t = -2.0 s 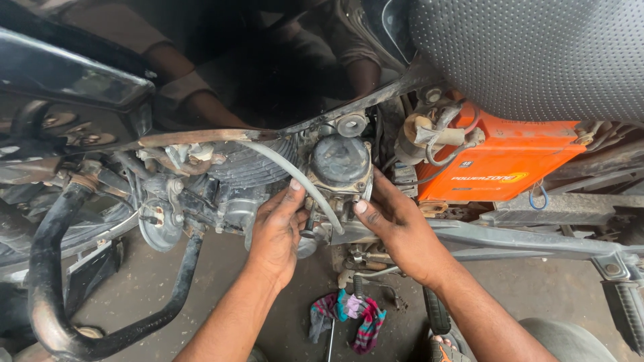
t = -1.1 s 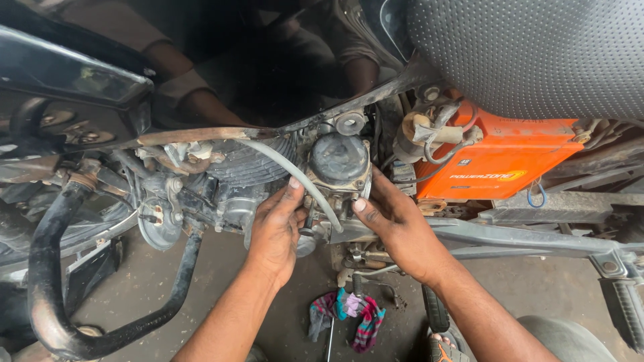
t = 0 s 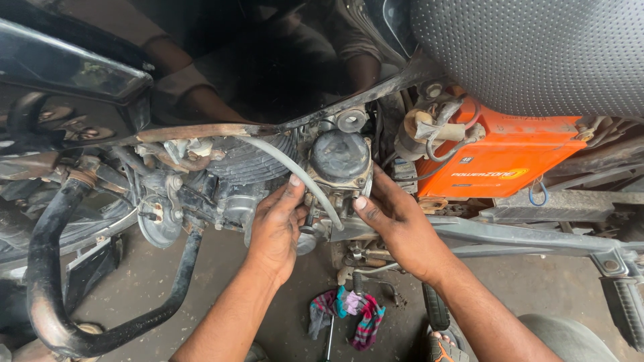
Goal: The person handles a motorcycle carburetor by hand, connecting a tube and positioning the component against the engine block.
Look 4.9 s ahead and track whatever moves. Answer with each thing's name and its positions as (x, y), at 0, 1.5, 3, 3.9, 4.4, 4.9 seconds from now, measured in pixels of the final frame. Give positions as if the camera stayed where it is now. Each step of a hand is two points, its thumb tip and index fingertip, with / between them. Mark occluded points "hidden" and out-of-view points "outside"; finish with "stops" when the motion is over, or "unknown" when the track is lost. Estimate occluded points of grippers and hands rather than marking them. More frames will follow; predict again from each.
left hand: (297, 179)/(315, 184) (299, 182)/(314, 181) (290, 191)/(300, 188) (288, 196)/(294, 193) (288, 194)/(293, 195) (295, 191)/(301, 193)
right hand: (356, 200)/(366, 163) (362, 196)/(370, 162) (379, 223)/(396, 157) (373, 217)/(397, 158) stops

